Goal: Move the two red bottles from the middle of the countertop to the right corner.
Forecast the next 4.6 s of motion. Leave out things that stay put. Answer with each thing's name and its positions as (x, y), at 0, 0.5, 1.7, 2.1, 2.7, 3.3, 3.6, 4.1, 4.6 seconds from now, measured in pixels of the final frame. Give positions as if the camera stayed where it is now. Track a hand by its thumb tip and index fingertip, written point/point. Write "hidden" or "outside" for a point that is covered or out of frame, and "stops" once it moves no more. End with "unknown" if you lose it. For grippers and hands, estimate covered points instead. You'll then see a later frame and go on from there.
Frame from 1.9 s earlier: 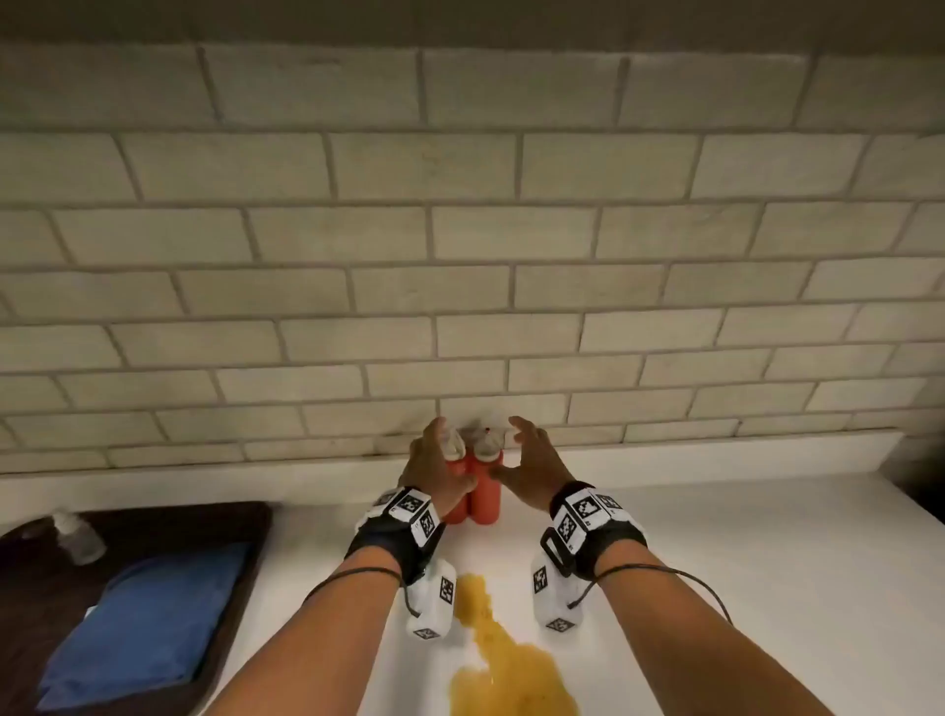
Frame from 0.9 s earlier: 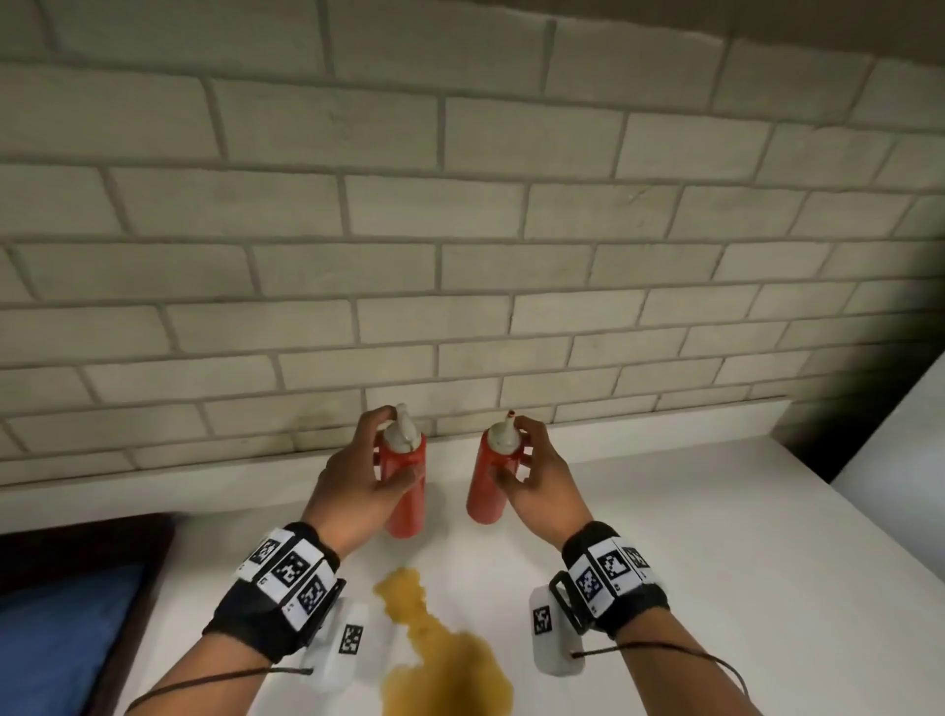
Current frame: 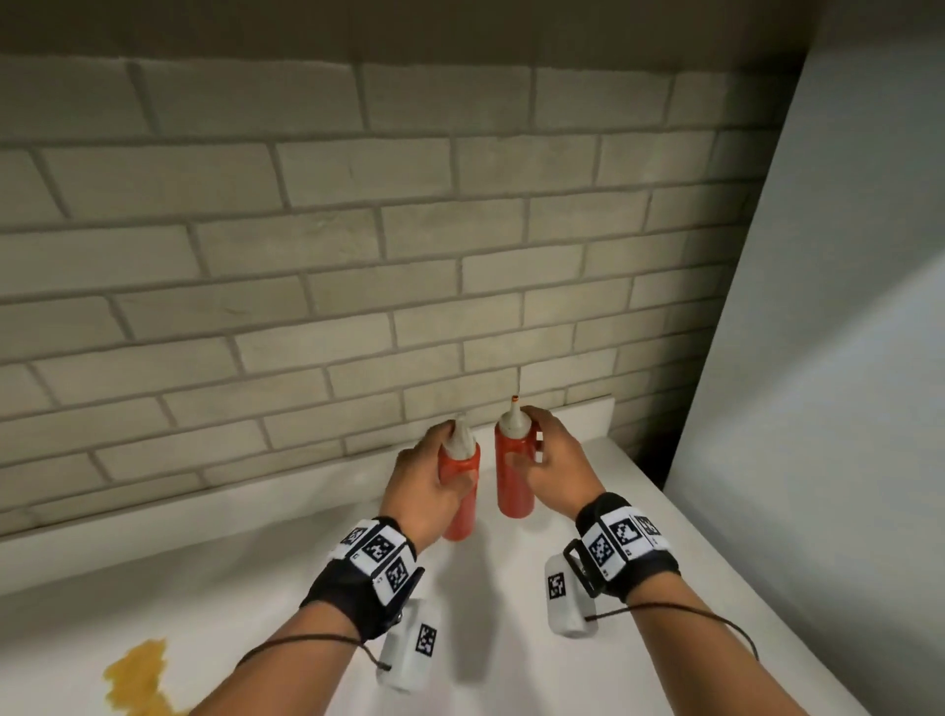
red squeeze bottle: (459, 484) (490, 443) stops
red squeeze bottle: (514, 465) (524, 435) (515, 440) stops
left hand: (471, 475)/(461, 428) (500, 429)/(490, 402) (497, 452)/(468, 403) (424, 539)/(409, 503) unknown
right hand: (508, 453)/(513, 419) (521, 421)/(523, 399) (519, 442)/(534, 404) (506, 535)/(501, 513) unknown

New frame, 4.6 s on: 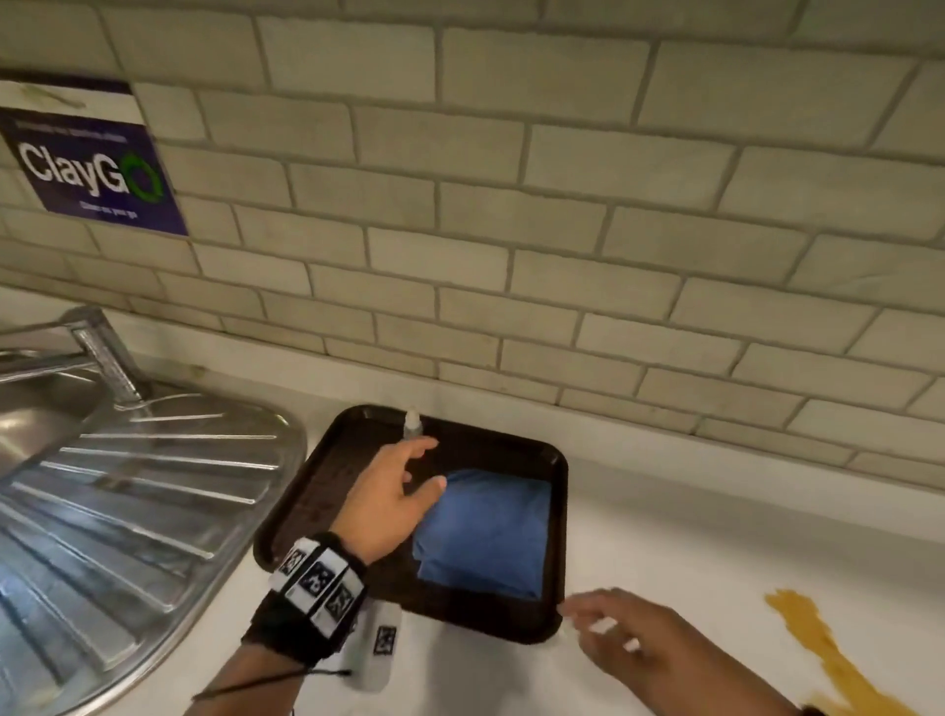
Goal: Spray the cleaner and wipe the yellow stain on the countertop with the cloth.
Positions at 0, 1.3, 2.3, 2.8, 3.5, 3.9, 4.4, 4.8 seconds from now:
small clear spray bottle: (412, 433) (429, 488) outside outside (864, 676) (807, 622) (759, 601) (770, 584)
blue cloth: (484, 531) (476, 540) outside outside outside outside outside (900, 655)

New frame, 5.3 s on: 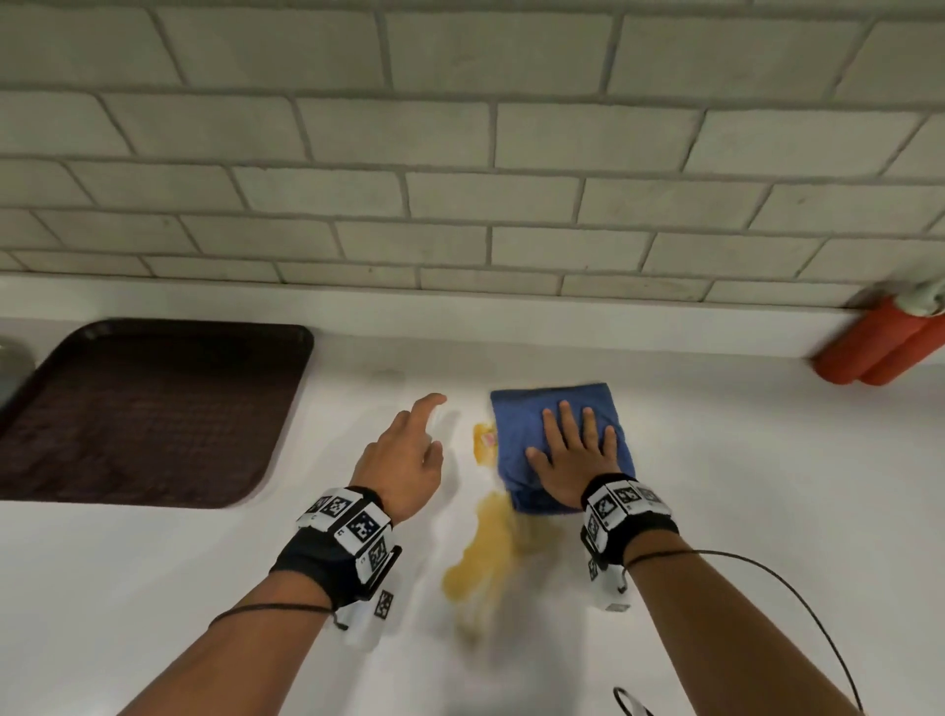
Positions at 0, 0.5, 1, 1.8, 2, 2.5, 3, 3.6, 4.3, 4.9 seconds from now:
small clear spray bottle: (425, 417) (400, 422) (393, 416) (356, 419) (353, 418) (362, 398) (408, 407) (385, 405) (323, 414) (353, 384)
blue cloth: (558, 446) (530, 469) (566, 422) (464, 489) (454, 501) (475, 429) (615, 473) (550, 447) (433, 470) (446, 453)
left hand: (438, 441)/(444, 394) (408, 424)/(412, 396) (404, 420)/(406, 390) (364, 438)/(369, 385) (355, 445)/(369, 385) (371, 407)/(375, 362) (419, 408)/(422, 382) (400, 410)/(400, 373) (337, 420)/(340, 382) (360, 401)/(370, 348)
right hand: (530, 448)/(548, 410) (506, 476)/(521, 431) (531, 422)/(552, 390) (428, 503)/(443, 456) (414, 509)/(431, 461) (450, 432)/(468, 397) (585, 471)/(602, 434) (518, 454)/(530, 416) (401, 481)/(415, 441) (412, 464)/(426, 421)

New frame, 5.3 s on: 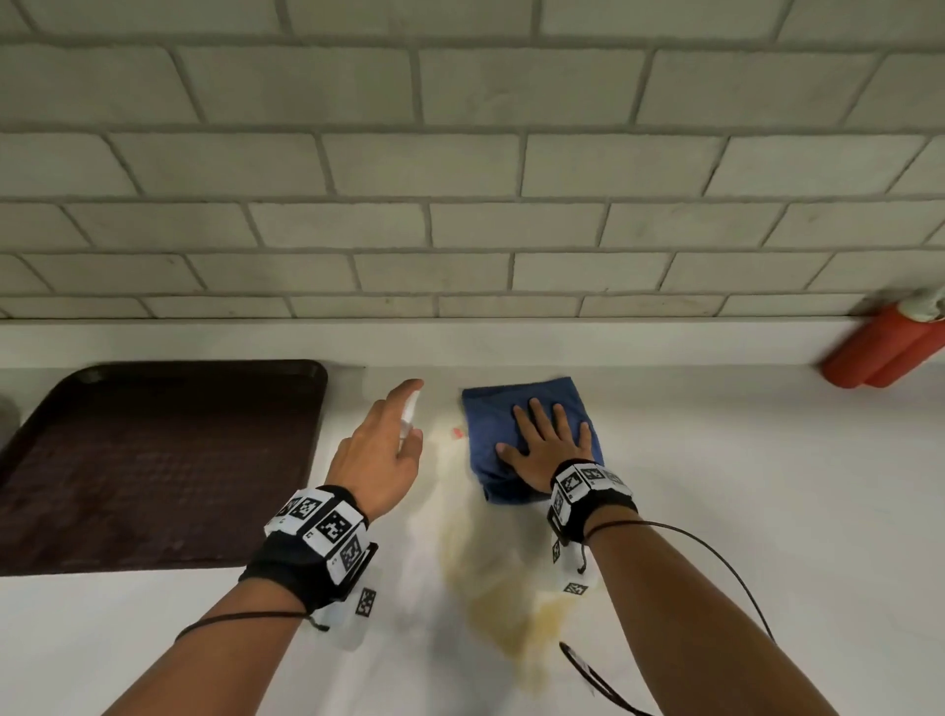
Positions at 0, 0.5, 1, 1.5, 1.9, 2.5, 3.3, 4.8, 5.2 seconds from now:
small clear spray bottle: (408, 415) (429, 438) (367, 469) (337, 467) (364, 495) (438, 532) (389, 556) (334, 436) (371, 445)
blue cloth: (530, 437) (623, 484) (476, 541) (441, 498) (513, 514) (642, 612) (604, 696) (438, 471) (519, 444)
left hand: (417, 432)/(422, 381) (439, 454)/(440, 404) (382, 480)/(381, 426) (349, 475)/(353, 423) (378, 505)/(383, 453) (454, 542)/(457, 488) (410, 561)/(405, 506) (350, 444)/(354, 402) (388, 454)/(392, 411)
right hand: (500, 445)/(518, 408) (585, 483)/(605, 444) (438, 571)/(449, 515) (402, 519)/(419, 470) (478, 527)/(500, 476) (593, 629)/(614, 562) outside/(565, 668) (398, 498)/(415, 448) (486, 454)/(504, 413)

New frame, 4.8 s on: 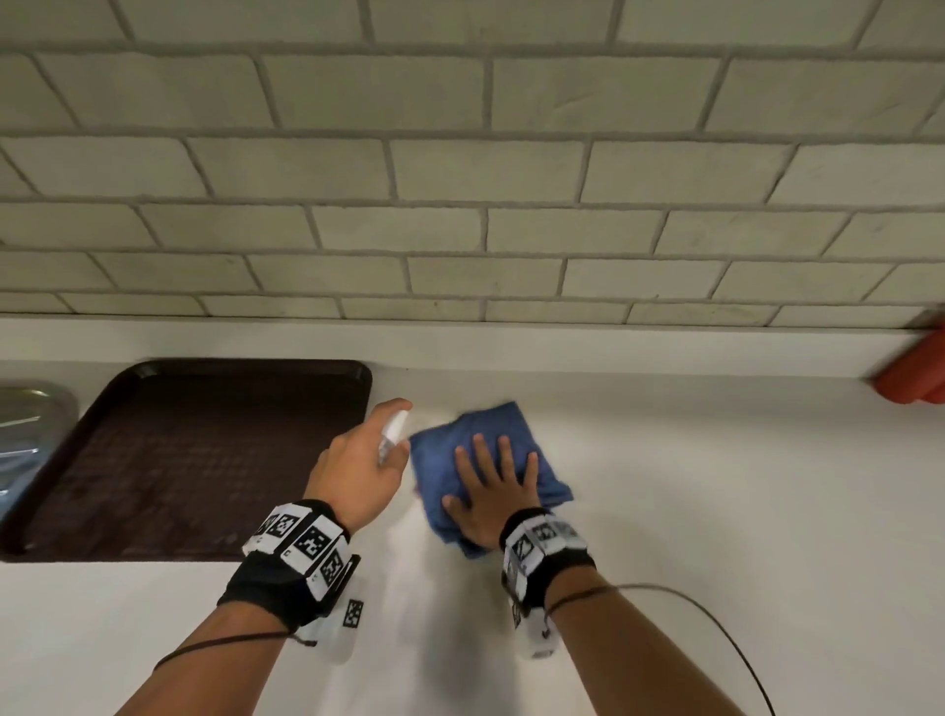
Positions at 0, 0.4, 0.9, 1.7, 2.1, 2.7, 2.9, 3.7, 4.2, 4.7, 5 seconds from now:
small clear spray bottle: (391, 435) (429, 445) (396, 435) (405, 433) (430, 452) (484, 540) (455, 586) outside (464, 540) (388, 467) (366, 470)
blue cloth: (484, 474) (564, 450) (502, 440) (453, 529) (626, 513) (667, 594) (562, 608) outside (724, 599) (501, 527) (478, 501)
left hand: (407, 443)/(411, 403) (446, 456)/(450, 413) (413, 442)/(415, 400) (419, 441)/(424, 400) (448, 458)/(448, 417) (505, 543)/(504, 491) (476, 589)/(475, 528) outside/(568, 675) (481, 541)/(481, 501) (405, 471)/(404, 431) (385, 475)/(385, 435)
right hand: (445, 500)/(460, 451) (532, 459)/(549, 419) (460, 455)/(479, 415) (413, 565)/(421, 503) (586, 532)/(605, 476) (617, 614)/(631, 541) (515, 655)/(523, 569) outside (668, 604)/(690, 543) (454, 555)/(474, 496) (434, 521)/(456, 464)

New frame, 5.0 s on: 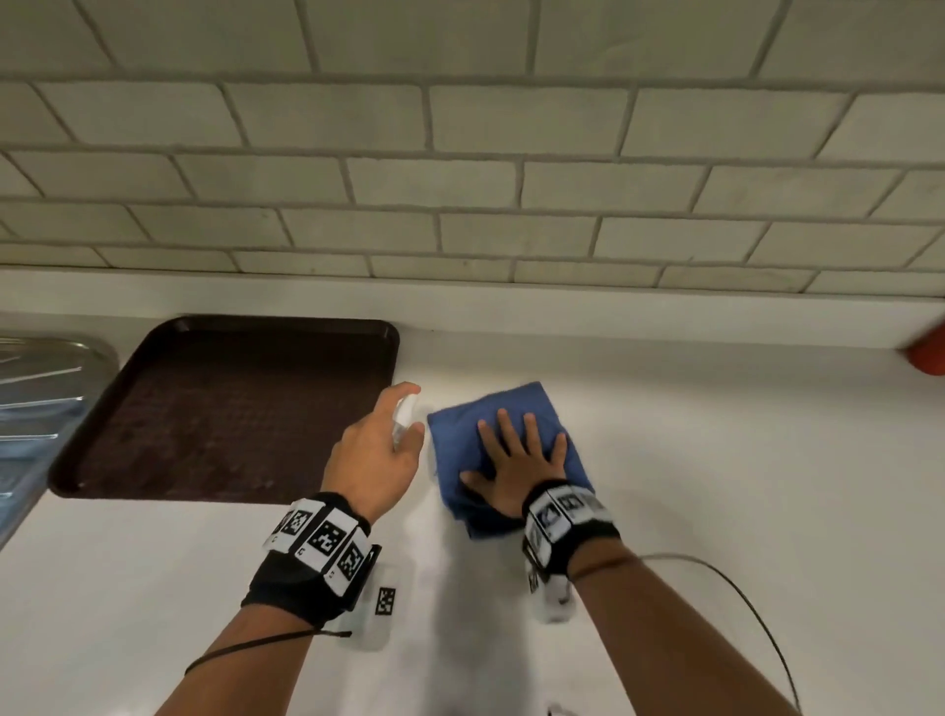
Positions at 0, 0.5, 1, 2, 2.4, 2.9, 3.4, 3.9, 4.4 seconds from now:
small clear spray bottle: (402, 419) (403, 422) (484, 477) (374, 516) (425, 506) (607, 560) (710, 661) (628, 631) (428, 591)
blue cloth: (505, 456) (509, 518) (763, 663) (535, 540) (564, 699) outside outside outside (601, 711)
left hand: (420, 424)/(419, 386) (422, 427)/(422, 389) (506, 480)/(506, 438) (395, 513)/(390, 471) (449, 504)/(450, 462) (629, 564)/(633, 511) (730, 665)/(734, 627) (652, 636)/(649, 580) (449, 591)/(438, 533)
right hand: (462, 473)/(483, 422) (475, 540)/(482, 483) (710, 675)/(724, 625) (484, 556)/(506, 496) outside/(533, 674) outside (866, 713)/(873, 633) outside outside/(561, 685)

